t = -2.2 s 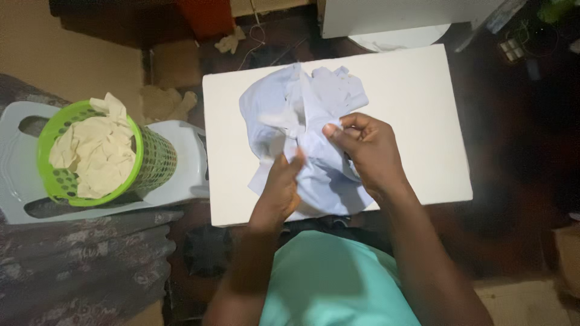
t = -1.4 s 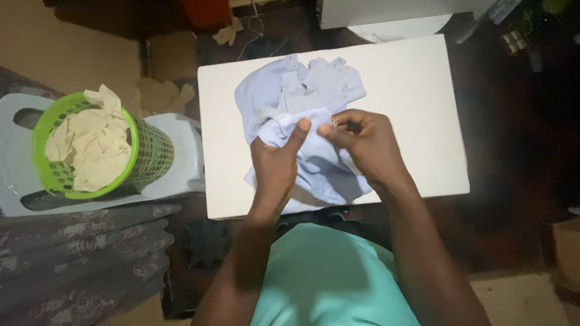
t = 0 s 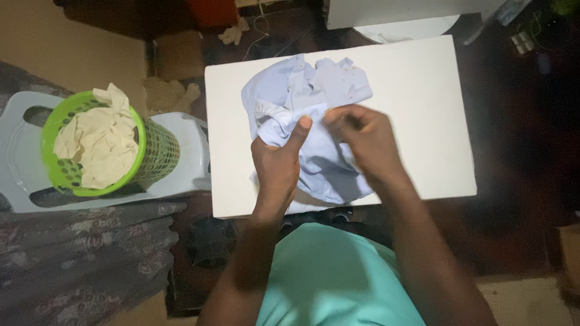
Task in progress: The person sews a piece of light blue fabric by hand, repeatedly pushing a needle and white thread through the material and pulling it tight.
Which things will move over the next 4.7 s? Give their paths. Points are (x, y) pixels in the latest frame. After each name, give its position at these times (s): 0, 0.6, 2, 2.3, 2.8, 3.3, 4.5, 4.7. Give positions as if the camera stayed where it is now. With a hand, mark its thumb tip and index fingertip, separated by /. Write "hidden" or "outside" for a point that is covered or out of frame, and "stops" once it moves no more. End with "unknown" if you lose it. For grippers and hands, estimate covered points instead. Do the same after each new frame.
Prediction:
light blue shirt fabric: (308, 131) (304, 131) (303, 129) (305, 131) (304, 129) (298, 104) (299, 125) (300, 125)
left hand: (307, 122)/(304, 117) (311, 128)/(308, 128) (322, 139)/(317, 131) (316, 137)/(310, 126) (305, 122)/(296, 112) (284, 105)/(294, 91) (296, 110)/(288, 104) (300, 116)/(285, 102)
right hand: (334, 118)/(330, 116) (341, 98)/(334, 100) (330, 111)/(329, 110) (348, 106)/(337, 112) (315, 152)/(325, 158) (317, 85)/(318, 87) (316, 125)/(322, 130) (320, 120)/(326, 125)

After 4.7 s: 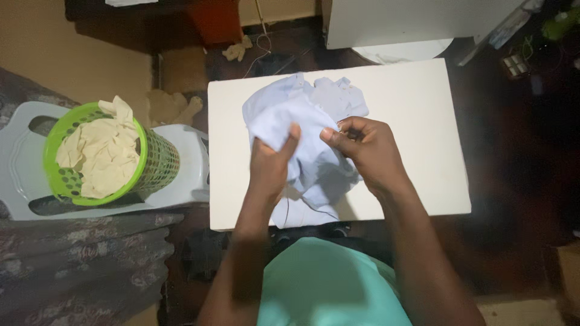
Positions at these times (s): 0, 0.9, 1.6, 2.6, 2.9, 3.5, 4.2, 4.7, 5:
left hand: (305, 134)/(291, 120) (318, 138)/(298, 116) (317, 139)/(294, 115) (319, 146)/(289, 122) (321, 147)/(297, 121) (302, 135)/(271, 111) (294, 139)/(305, 127) (310, 137)/(302, 143) (308, 136)/(303, 139)
right hand: (324, 137)/(330, 142) (332, 138)/(333, 136) (333, 130)/(334, 132) (372, 93)/(360, 98) (355, 101)/(352, 97) (359, 114)/(350, 116) (323, 137)/(325, 137) (365, 110)/(353, 121) (347, 119)/(344, 121)

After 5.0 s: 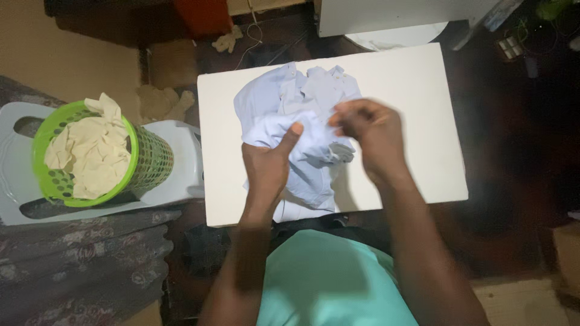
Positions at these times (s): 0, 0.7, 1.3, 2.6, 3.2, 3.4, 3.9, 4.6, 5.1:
light blue shirt fabric: (299, 138) (299, 133) (296, 133) (296, 132) (294, 131) (294, 129) (283, 127) (292, 125) (291, 123)
left hand: (301, 127)/(296, 131) (302, 124)/(298, 128) (280, 121)/(276, 110) (307, 131)/(299, 119) (284, 126)/(277, 119) (290, 125)/(280, 117) (272, 155)/(267, 128) (296, 125)/(292, 133) (306, 124)/(299, 118)
right hand: (341, 108)/(337, 110) (322, 143)/(335, 153) (311, 140)/(315, 145) (327, 142)/(326, 142) (351, 112)/(348, 112) (330, 134)/(325, 122) (322, 138)/(324, 142) (356, 109)/(353, 110) (366, 90)/(352, 101)

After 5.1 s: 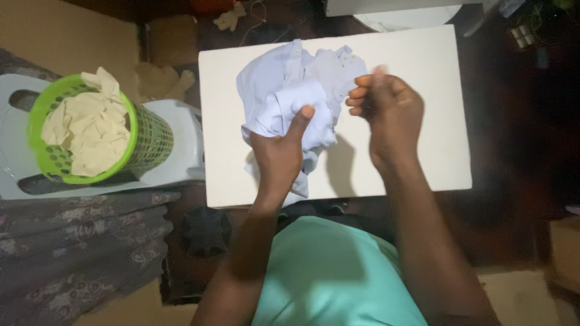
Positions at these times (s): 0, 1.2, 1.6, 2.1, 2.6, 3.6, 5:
left hand: (311, 111)/(304, 103) (304, 106)/(297, 98) (300, 105)/(294, 101) (292, 103)/(287, 98) (286, 101)/(279, 97) (302, 114)/(295, 100) (300, 111)/(295, 103)
right hand: (377, 74)/(361, 86) (329, 103)/(321, 119) (326, 111)/(320, 119) (336, 103)/(324, 116) (333, 113)/(320, 120) (354, 133)/(347, 136) (346, 96)/(325, 109)

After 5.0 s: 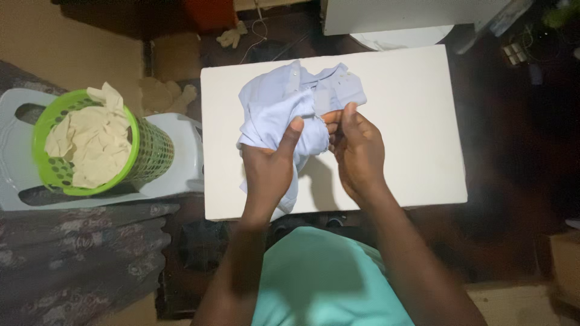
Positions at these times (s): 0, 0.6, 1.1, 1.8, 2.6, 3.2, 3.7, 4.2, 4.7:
light blue shirt fabric: (291, 122) (292, 124) (293, 127) (313, 140) (305, 140) (284, 119) (269, 122) (289, 137) (285, 137)
left hand: (300, 124)/(295, 117) (306, 129)/(301, 120) (314, 138)/(301, 128) (310, 126)/(319, 123) (301, 122)/(303, 134) (269, 87)/(273, 90) (245, 87)/(248, 85) (269, 111)/(274, 103) (276, 114)/(272, 114)
right hand: (344, 110)/(324, 122) (326, 117)/(317, 123) (320, 133)/(320, 135) (340, 141)/(343, 136) (353, 108)/(343, 116) (344, 95)/(330, 89) (324, 138)/(324, 136) (306, 135)/(306, 128) (320, 154)/(317, 153)

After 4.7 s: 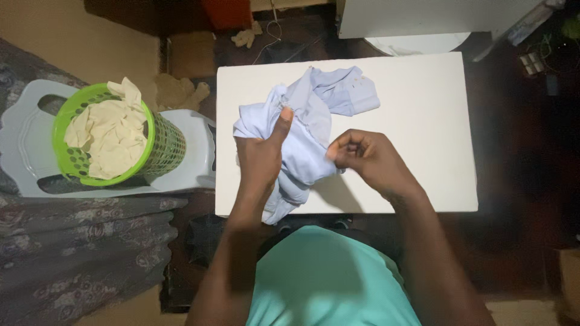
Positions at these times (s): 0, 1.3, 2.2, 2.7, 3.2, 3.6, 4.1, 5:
light blue shirt fabric: (296, 138) (314, 135) (315, 134) (309, 129) (260, 122) (282, 129) (278, 136) (304, 140)
left hand: (289, 115)/(285, 115) (317, 123)/(316, 124) (336, 152)/(326, 134) (304, 130)/(298, 121) (212, 98)/(201, 70) (257, 122)/(254, 103) (250, 140)/(252, 124) (296, 123)/(294, 117)
right hand: (331, 156)/(328, 155) (342, 128)/(332, 132) (339, 127)/(339, 136) (322, 172)/(328, 132) (413, 144)/(401, 135) (326, 141)/(330, 121) (315, 128)/(311, 115) (329, 156)/(332, 137)

